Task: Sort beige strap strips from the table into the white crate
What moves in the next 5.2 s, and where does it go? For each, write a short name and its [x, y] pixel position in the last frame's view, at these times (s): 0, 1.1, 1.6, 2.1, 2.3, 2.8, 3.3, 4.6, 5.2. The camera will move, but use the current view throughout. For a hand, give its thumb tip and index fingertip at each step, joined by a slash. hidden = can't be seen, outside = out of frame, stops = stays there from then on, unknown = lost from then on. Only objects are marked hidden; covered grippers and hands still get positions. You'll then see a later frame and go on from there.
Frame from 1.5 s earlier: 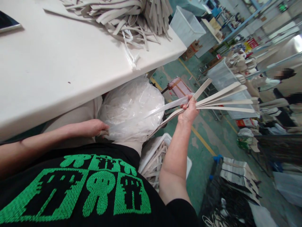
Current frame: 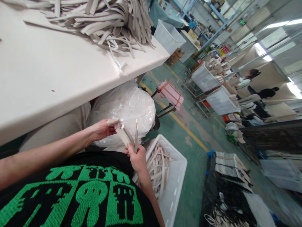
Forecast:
bunch of beige straps: [132, 140] [149, 169] [149, 167] [145, 169] [143, 164] [142, 160] [132, 153] [162, 176] [154, 175]
clear plastic sleeve: [124, 122] [160, 136] [162, 147] [158, 149] [155, 146] [153, 147] [152, 143] [148, 158] [138, 154]
left hand: [121, 121]/[119, 123] [158, 155]/[153, 156] [157, 164]/[150, 164] [152, 158]/[150, 155] [148, 151]/[148, 150] [149, 157]/[145, 155] [147, 152]/[143, 150] [150, 151]/[148, 160] [157, 122]/[160, 117]
right hand: [128, 144]/[125, 150] [145, 163]/[135, 161] [142, 163]/[134, 165] [136, 165]/[132, 166] [134, 164]/[130, 166] [132, 162]/[129, 163] [130, 161]/[128, 161] [151, 171]/[141, 169] [141, 178]/[134, 184]

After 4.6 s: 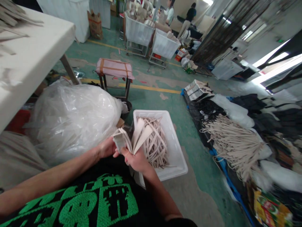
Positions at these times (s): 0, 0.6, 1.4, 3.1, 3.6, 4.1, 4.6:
bunch of beige straps: [135, 141] [134, 145] [136, 114] hidden [177, 119] [177, 129] [145, 125]
clear plastic sleeve: [118, 139] [104, 145] [102, 123] [123, 136] [140, 136] hidden hidden
single beige strap: hidden [98, 127] [95, 127] [123, 136] [140, 136] [161, 126] hidden
left hand: [121, 132]/[124, 140] [99, 105]/[100, 98] [108, 130]/[107, 141] [113, 147]/[114, 147] [102, 134]/[105, 130] [80, 127]/[80, 127] [94, 142]/[91, 145]
right hand: [120, 148]/[114, 153] [122, 157]/[123, 166] [121, 121]/[118, 121] unknown

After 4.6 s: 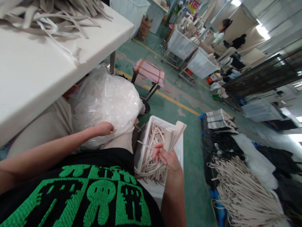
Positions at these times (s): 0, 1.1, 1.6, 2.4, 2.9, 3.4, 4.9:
bunch of beige straps: [172, 140] [127, 112] [128, 113] [152, 99] [120, 97] [139, 71] [140, 130]
clear plastic sleeve: hidden [107, 125] [106, 121] [124, 118] [113, 108] [126, 109] [115, 111]
left hand: [114, 131]/[111, 133] [108, 129]/[106, 133] [102, 120]/[105, 121] [109, 132]/[114, 124] [121, 114]/[121, 115] [123, 130]/[119, 130] [112, 109]/[111, 112]
right hand: [160, 149]/[154, 148] [114, 115]/[111, 118] [115, 120]/[113, 129] [135, 102]/[134, 104] [111, 105]/[115, 111] [127, 80]/[127, 86] [130, 136]/[124, 144]

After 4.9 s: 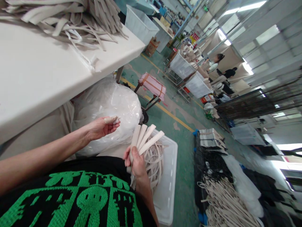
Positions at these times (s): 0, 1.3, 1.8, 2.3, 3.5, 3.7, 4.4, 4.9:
bunch of beige straps: [142, 141] [147, 159] [150, 157] [147, 153] [143, 154] [151, 151] [151, 164] [149, 165]
clear plastic sleeve: [120, 120] [148, 127] [156, 133] [149, 141] [145, 139] [145, 145] [136, 156] [125, 157]
single beige strap: hidden [140, 151] [149, 144] [143, 146] [140, 148] [139, 153] [140, 158] [130, 137]
left hand: [117, 118]/[117, 121] [151, 142]/[148, 144] [153, 152]/[148, 154] [147, 150]/[141, 153] [148, 148]/[141, 151] [147, 151]/[141, 155] [136, 138]/[140, 149] [140, 121]/[142, 121]
right hand: [132, 146]/[124, 155] [139, 157]/[130, 160] [143, 157]/[134, 159] [138, 154]/[129, 158] [135, 154]/[127, 161] [144, 149]/[136, 153] [139, 172]/[130, 175] [141, 169]/[133, 174]

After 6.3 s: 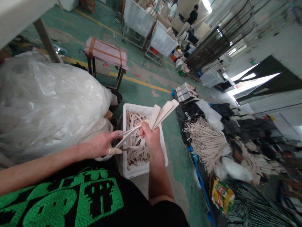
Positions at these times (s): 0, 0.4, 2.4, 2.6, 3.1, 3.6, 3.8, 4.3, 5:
bunch of beige straps: [158, 117] [155, 122] [140, 155] [133, 151] [109, 130] [105, 131] [103, 128] [68, 122] [85, 101]
clear plastic sleeve: hidden hidden hidden hidden hidden hidden [58, 106] [34, 115] [70, 120]
left hand: [122, 149]/[124, 138] [126, 139]/[119, 144] [73, 126]/[73, 132] [68, 132]/[69, 134] [71, 129]/[72, 131] [67, 124]/[69, 126] [51, 112]/[54, 111] [27, 116]/[28, 105] [55, 131]/[59, 115]
right hand: [142, 123]/[138, 127] [139, 124]/[133, 129] [138, 142]/[138, 144] [129, 138]/[127, 139] [99, 136]/[95, 138] [94, 138]/[92, 140] [93, 135]/[89, 137] [55, 126]/[42, 144] [66, 111]/[69, 120]

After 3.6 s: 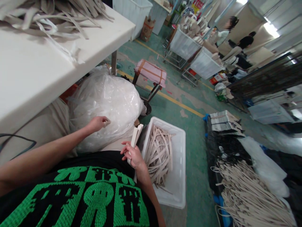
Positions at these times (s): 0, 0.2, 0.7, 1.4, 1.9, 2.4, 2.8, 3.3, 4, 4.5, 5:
bunch of beige straps: [134, 140] [135, 137] [117, 126] [133, 112] [153, 98] [169, 90] [155, 92] [133, 134] [123, 139] [124, 135] [126, 134]
clear plastic sleeve: hidden [111, 109] [103, 116] [118, 124] [129, 120] [132, 115] [129, 113] [113, 117] [117, 120] [118, 122] [123, 125]
left hand: [109, 123]/[109, 125] [106, 113]/[107, 111] [100, 116]/[102, 108] [108, 131]/[111, 117] [117, 132]/[114, 139] [109, 137]/[108, 141] [113, 140]/[107, 142] [113, 120]/[112, 119] [114, 121]/[114, 121] [120, 121]/[117, 122] [125, 130]/[121, 133]
right hand: [126, 144]/[122, 144] [126, 141]/[121, 141] [109, 127]/[96, 137] [119, 117]/[117, 124] [142, 101]/[139, 107] [157, 90]/[153, 95] [147, 91]/[143, 102] [126, 136]/[119, 143] [115, 143]/[110, 154] [116, 139]/[114, 147] [118, 137]/[116, 143]

